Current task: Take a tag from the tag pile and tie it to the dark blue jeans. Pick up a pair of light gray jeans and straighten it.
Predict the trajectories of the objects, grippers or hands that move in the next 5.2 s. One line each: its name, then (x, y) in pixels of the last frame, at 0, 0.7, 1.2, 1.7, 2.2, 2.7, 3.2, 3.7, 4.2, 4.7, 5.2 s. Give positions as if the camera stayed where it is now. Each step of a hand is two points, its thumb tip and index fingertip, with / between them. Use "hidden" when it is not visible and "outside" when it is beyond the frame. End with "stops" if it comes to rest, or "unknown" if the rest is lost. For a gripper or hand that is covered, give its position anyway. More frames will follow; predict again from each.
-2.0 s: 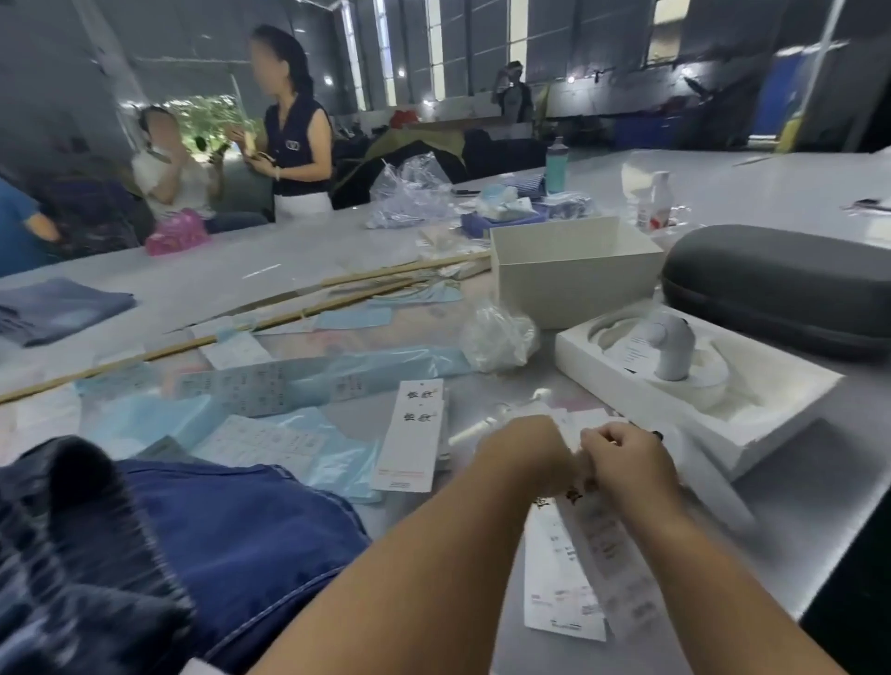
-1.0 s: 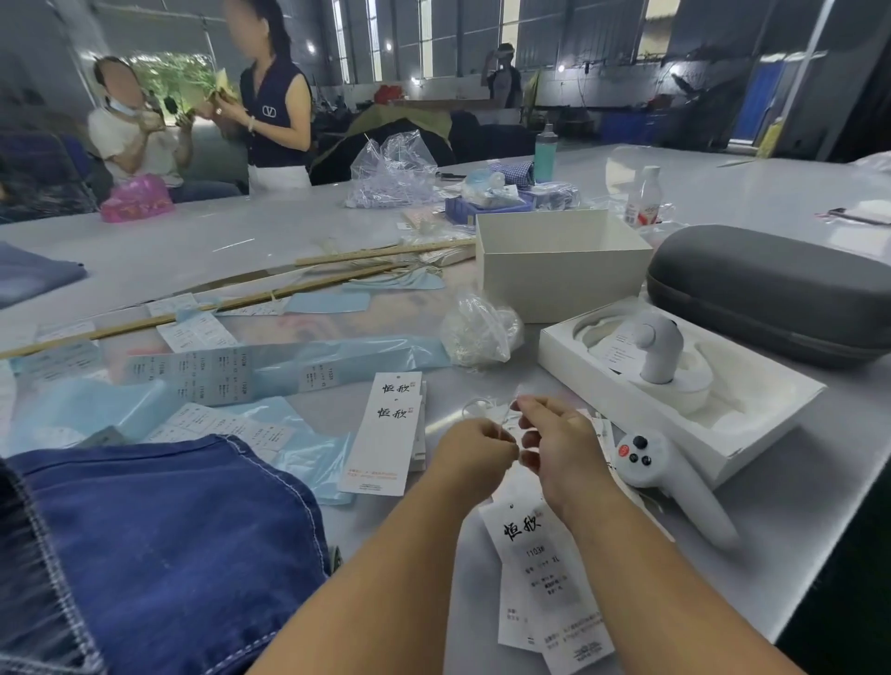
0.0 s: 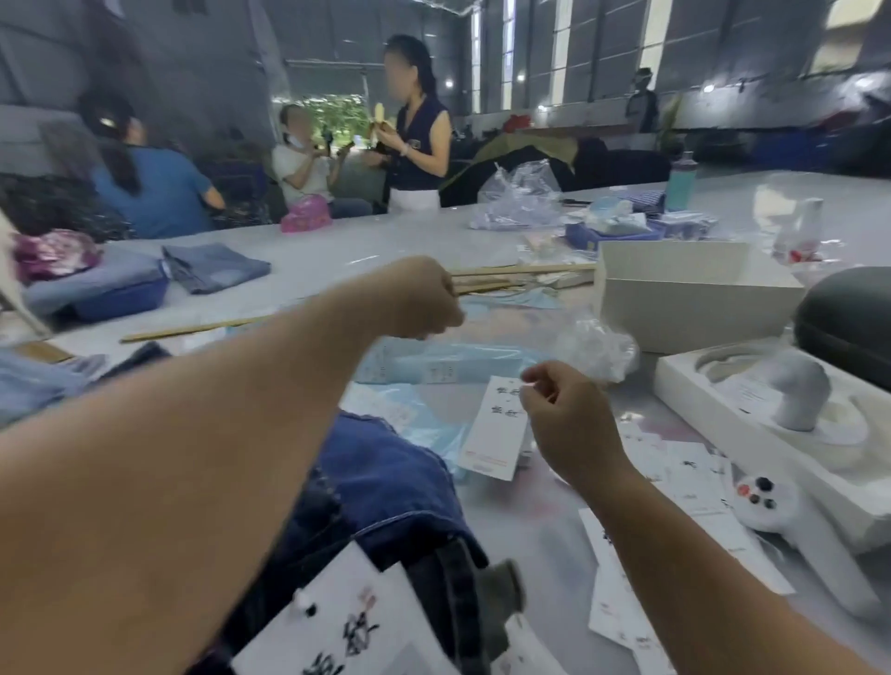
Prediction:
dark navy jeans: (292, 564) (33, 609) outside outside outside outside outside outside outside outside outside
left hand: (461, 316)/(457, 325) (79, 537)/(150, 450) (37, 463)/(44, 386) outside outside outside outside outside outside outside outside
right hand: (530, 387)/(519, 384) (26, 469)/(188, 468) (41, 444)/(95, 401) outside outside outside outside outside outside outside outside

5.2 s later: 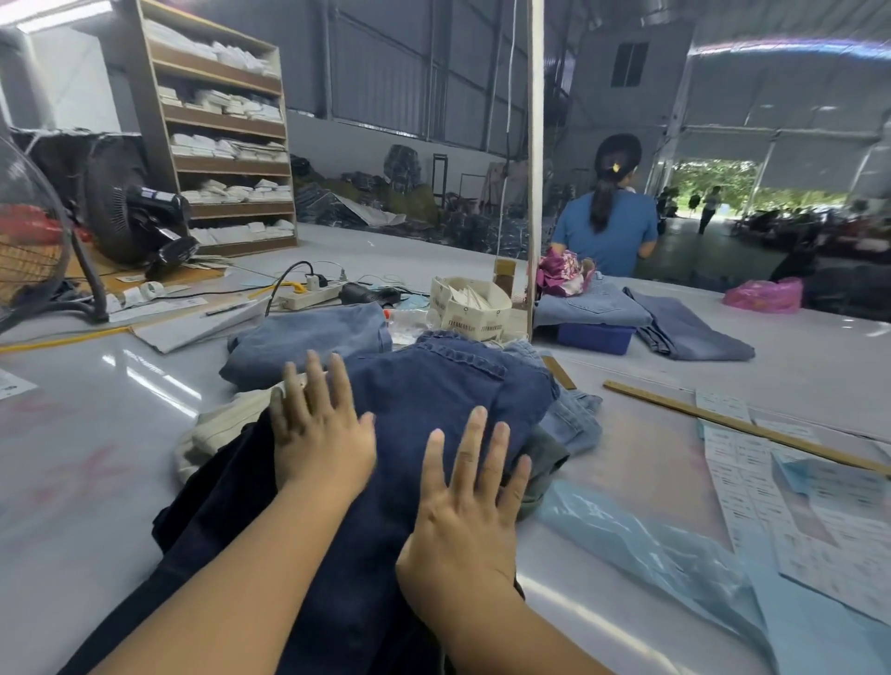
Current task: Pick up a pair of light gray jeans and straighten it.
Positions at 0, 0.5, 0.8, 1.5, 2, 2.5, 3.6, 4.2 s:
dark navy jeans: (369, 515) (340, 471) (319, 594) hidden hidden hidden hidden hidden
left hand: (372, 409)/(329, 354) (425, 487)/(397, 435) (590, 582)/(524, 503) unknown
right hand: (427, 518)/(450, 418) (441, 611)/(430, 494) outside/(555, 652) unknown

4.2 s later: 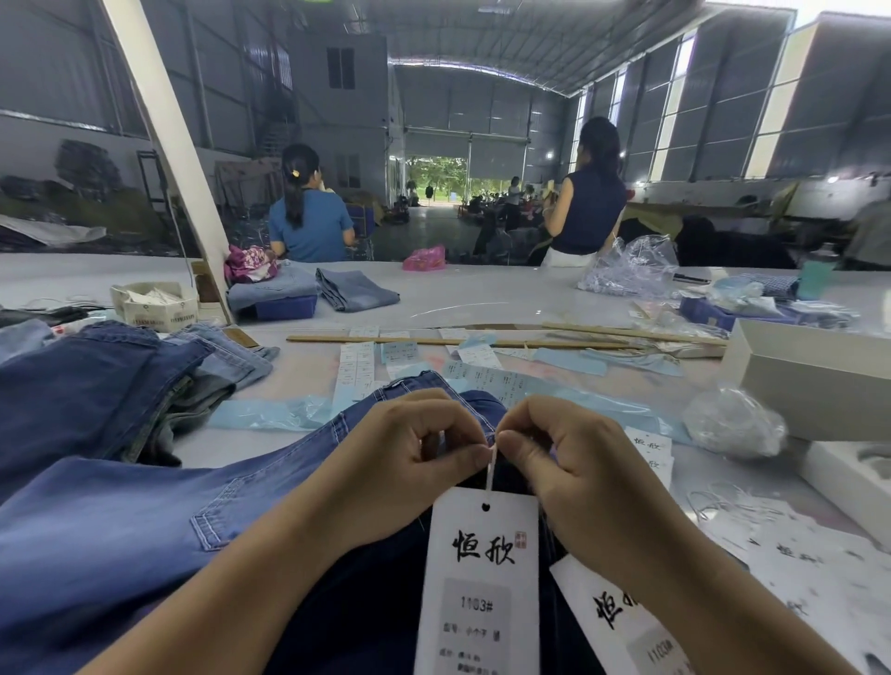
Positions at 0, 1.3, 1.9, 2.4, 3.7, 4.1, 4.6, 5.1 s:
blue jeans with white stitching: (223, 536) (230, 540) (524, 461) stops
white paper hang tag with string: (480, 587) (516, 577) (545, 641) (644, 586) (828, 600) (833, 610) (862, 601) (829, 580)
left hand: (492, 455)/(489, 465) (502, 438)/(524, 436) (599, 585)/(570, 530) (630, 439)/(593, 445) (737, 543)/(738, 555) (736, 537)/(757, 556) (745, 533)/(746, 533) (708, 487)/(725, 455)
right hand: (495, 435)/(495, 457) (630, 389)/(636, 381) (593, 423)/(591, 420) (671, 433)/(660, 413) (886, 485)/(881, 469) (814, 508)/(795, 485) (805, 477)/(799, 457) (771, 475)/(764, 465)

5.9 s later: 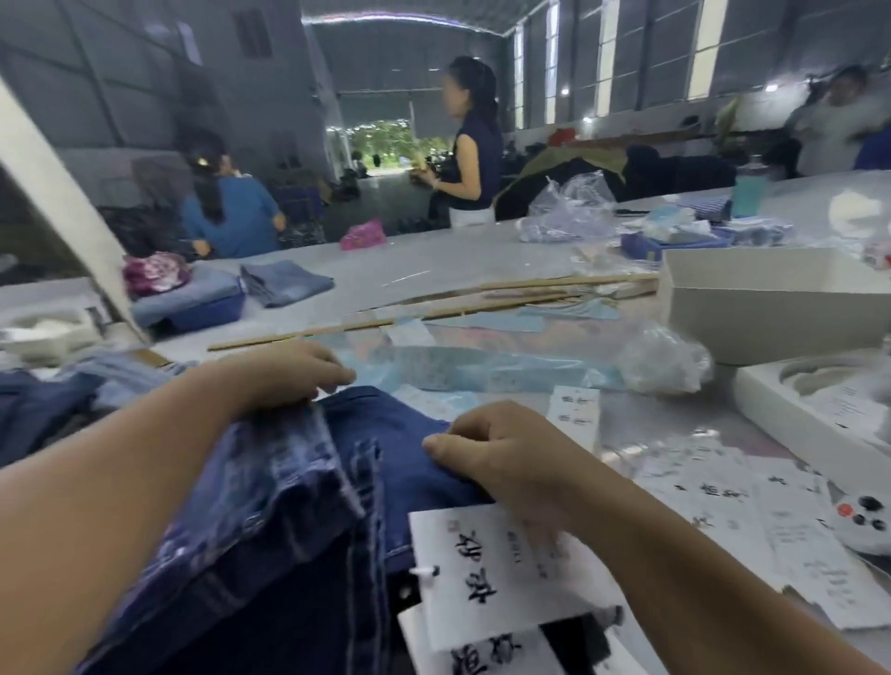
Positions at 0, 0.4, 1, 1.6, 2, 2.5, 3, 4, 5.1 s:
blue jeans with white stitching: (278, 536) (208, 584) (180, 610) (203, 544) (236, 556) (123, 530) (46, 508) outside (221, 525)
left hand: (357, 386)/(341, 396) (269, 431)/(271, 402) (237, 502)/(299, 438) (184, 424)/(230, 385) (285, 457)/(301, 404) (163, 387)/(180, 344) (38, 373)/(48, 340) outside (291, 428)/(298, 407)
right hand: (422, 436)/(472, 470) (267, 468)/(378, 470) (281, 535)/(259, 492) (323, 367)/(296, 338) (260, 410)/(289, 401) (148, 440)/(183, 346) (72, 381)/(107, 305) outside (277, 480)/(319, 415)

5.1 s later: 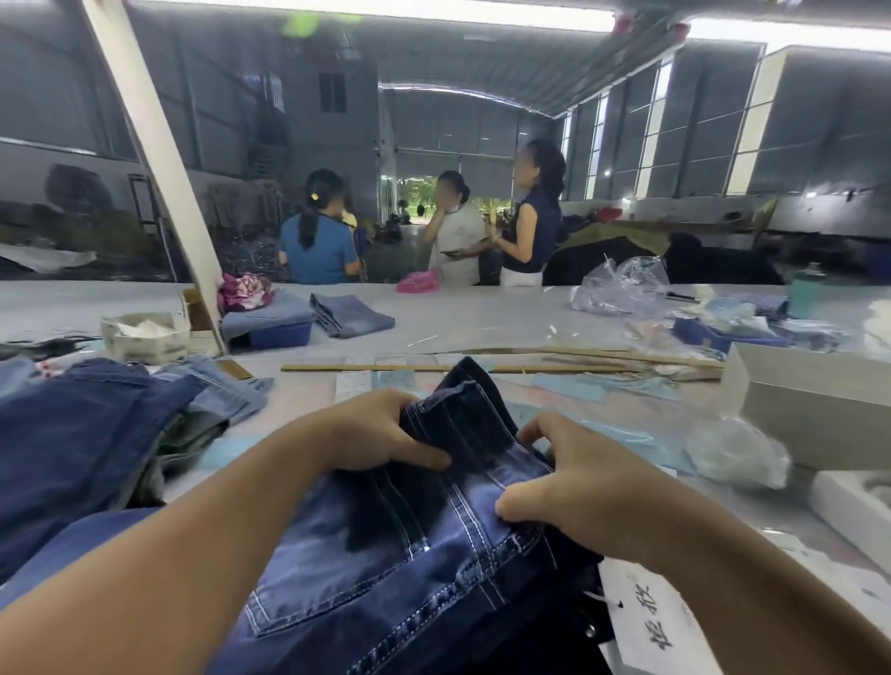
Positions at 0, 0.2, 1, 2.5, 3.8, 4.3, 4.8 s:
blue jeans with white stitching: (390, 543) (342, 524) (322, 523) (127, 472) (126, 478) outside outside
left hand: (445, 463)/(448, 445) (410, 423)/(415, 396) (326, 385)/(334, 376) (356, 406)/(363, 429) (244, 338)/(236, 315) outside (24, 365)/outside
right hand: (497, 511)/(507, 459) (468, 470)/(492, 407) (488, 367)/(480, 412) (342, 395)/(314, 375) (293, 304)/(333, 316) (49, 300)/outside (117, 362)/(157, 353)

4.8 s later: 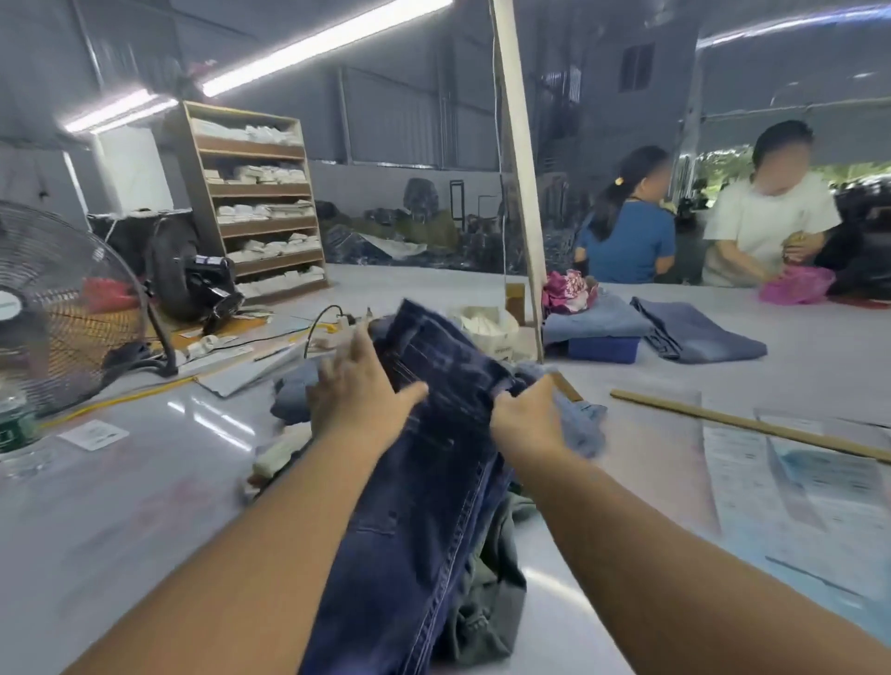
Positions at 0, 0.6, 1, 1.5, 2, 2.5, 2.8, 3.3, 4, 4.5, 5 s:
blue jeans with white stitching: (404, 487) (363, 524) (362, 555) hidden hidden hidden hidden hidden hidden hidden hidden
left hand: (427, 378)/(363, 330) (416, 496)/(385, 447) (418, 580)/(399, 535) outside unknown
right hand: (499, 387)/(532, 377) (426, 510)/(434, 457) (488, 668)/(506, 632) unknown

